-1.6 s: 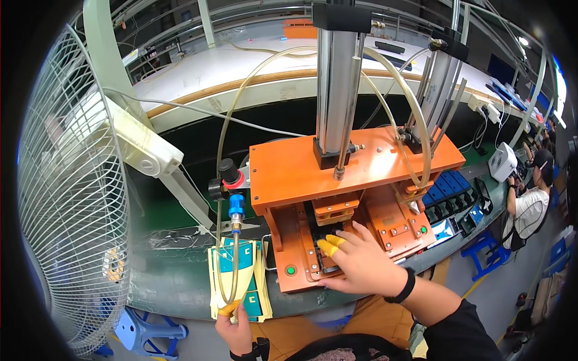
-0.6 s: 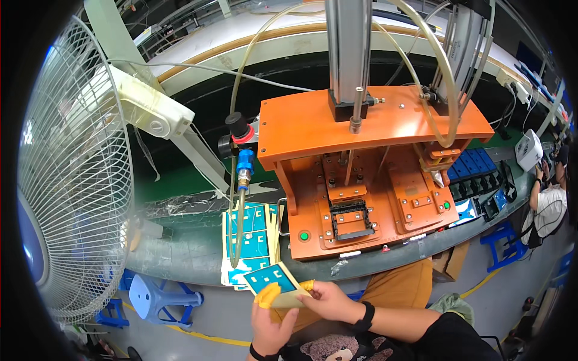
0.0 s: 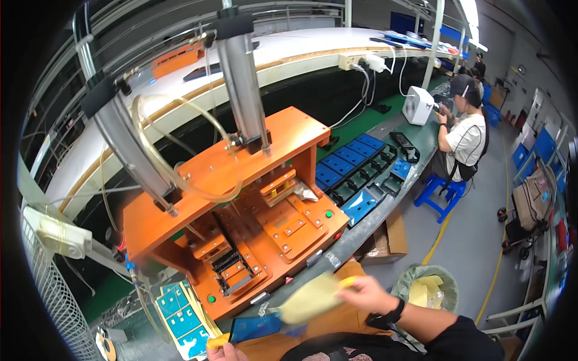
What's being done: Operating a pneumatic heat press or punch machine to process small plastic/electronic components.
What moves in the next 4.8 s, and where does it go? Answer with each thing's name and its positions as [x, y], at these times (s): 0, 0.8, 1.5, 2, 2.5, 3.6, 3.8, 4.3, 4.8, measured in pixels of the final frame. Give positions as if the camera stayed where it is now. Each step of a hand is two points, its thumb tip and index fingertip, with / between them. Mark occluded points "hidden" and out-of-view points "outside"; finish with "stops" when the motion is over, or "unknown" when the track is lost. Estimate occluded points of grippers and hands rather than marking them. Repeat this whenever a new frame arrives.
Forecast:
black plastic frame with blue panel: [231, 269] [231, 269] [332, 241] [366, 58] [301, 45] [301, 39] stops
blue adhesive film: [256, 328] [279, 307] [235, 280] [225, 253] stops
yellow backing sheet: [312, 299] [431, 289] hidden hidden hidden hidden hidden hidden hidden
left hand: [229, 341]/[229, 338] [267, 325]/[261, 316] [209, 268]/[206, 259] [205, 235]/[202, 222] [207, 237]/[203, 223] [229, 272]/[215, 256] [243, 291]/[227, 272] [252, 290]/[218, 268] [254, 293]/[221, 272]
right hand: [342, 295]/[337, 291] [338, 273]/[336, 261] [382, 193]/[374, 191] [411, 92]/[404, 88] [328, 47]/[325, 55] [338, 276]/[336, 276] [321, 272]/[319, 269] [312, 275]/[312, 274] [314, 274]/[311, 275]

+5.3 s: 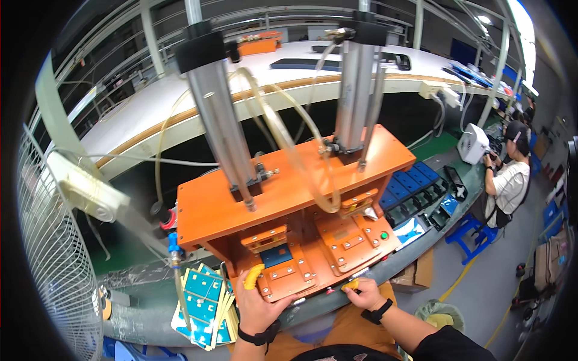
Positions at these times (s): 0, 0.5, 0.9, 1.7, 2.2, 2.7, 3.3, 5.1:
black plastic frame with blue panel: hidden hidden [407, 174] [408, 175] [354, 294] [270, 269] [260, 272] [275, 269]
blue adhesive film: hidden hidden hidden hidden hidden [199, 328] [216, 336] outside
left hand: [294, 297]/[260, 270] [288, 298]/[263, 269] [283, 294]/[257, 273] [278, 293]/[259, 269] [266, 298]/[258, 284] [215, 334]/[203, 325] [241, 344]/[218, 332] outside/[217, 360]
right hand: [346, 289]/[346, 290] [355, 299]/[356, 298] [403, 187]/[404, 180] [414, 195]/[415, 193] [400, 321]/[387, 315] [297, 289]/[281, 284] [284, 305]/[270, 284] [290, 299]/[287, 287]

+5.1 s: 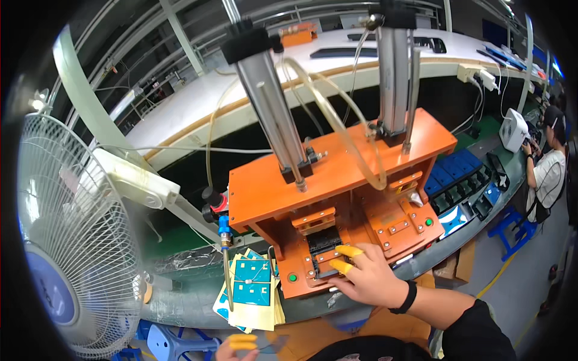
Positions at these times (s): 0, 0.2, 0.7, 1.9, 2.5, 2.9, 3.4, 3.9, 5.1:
black plastic frame with blue panel: [325, 251] [338, 248] [468, 261] [405, 37] [401, 42] [415, 44] stops
black plastic frame with blue panel: hidden hidden hidden hidden hidden hidden [196, 277] hidden [331, 253]
blue adhesive film: [271, 344] [321, 310] [316, 238] [325, 238] [325, 238] [325, 238] [325, 238] [325, 238] hidden
left hand: [260, 349]/[255, 342] [298, 296]/[294, 285] [297, 215]/[296, 197] [294, 306]/[292, 296] [211, 262]/[201, 254] [198, 242]/[196, 241] [182, 287]/[178, 281] outside [335, 283]/[324, 246]
right hand: [337, 283]/[335, 270] [356, 269]/[355, 260] [504, 259]/[497, 257] [437, 48]/[430, 51] [437, 57]/[437, 59] [493, 149]/[490, 149] [432, 261]/[428, 257] [399, 283]/[394, 280] [393, 309]/[389, 305]

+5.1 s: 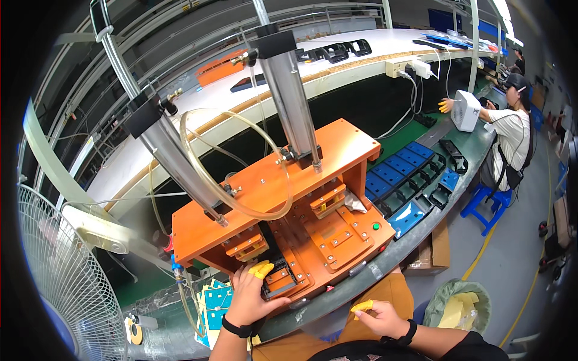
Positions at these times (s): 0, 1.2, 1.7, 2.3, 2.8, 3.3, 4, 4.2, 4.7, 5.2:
black plastic frame with blue panel: [275, 273] [274, 276] [274, 276] [274, 276] [274, 276] [272, 272] [430, 235] [456, 199] [445, 84] [377, 41]
blue adhesive film: [217, 319] [217, 319] [217, 319] [223, 320] [185, 318] [214, 304] [272, 270] [269, 259] stops
left hand: [290, 300]/[271, 267] [246, 331]/[233, 322] [249, 328]/[232, 324] [249, 332]/[234, 324] [171, 321]/[169, 320] outside [251, 253]/[248, 242] [245, 246]/[242, 233] [260, 256]/[256, 244] [263, 268]/[253, 257]
right hand: [357, 314]/[354, 311] [294, 347]/[292, 339] [275, 359]/[262, 349] [278, 360]/[268, 351] outside/[252, 350] [292, 294]/[284, 285] [479, 231]/[474, 225] [487, 225]/[483, 218] [478, 119]/[473, 116] [394, 41]/[396, 46]

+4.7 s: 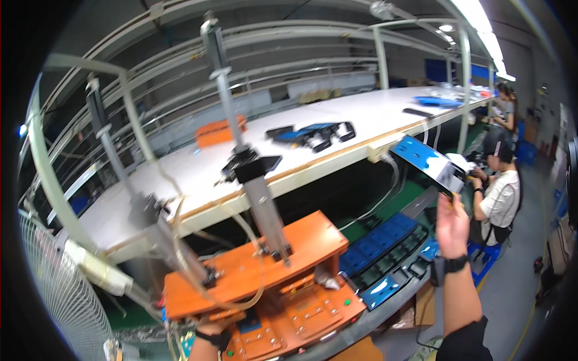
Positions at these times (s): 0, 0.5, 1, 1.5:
black plastic frame with blue panel: [429, 165] [367, 116] [351, 118] [351, 118]
left hand: [241, 316]/[238, 305] [242, 328]/[234, 317] [241, 348]/[230, 335] [246, 350]/[232, 338]
right hand: [461, 196]/[456, 193] [385, 115]/[387, 119] [370, 261]/[366, 258] [363, 236]/[362, 233]

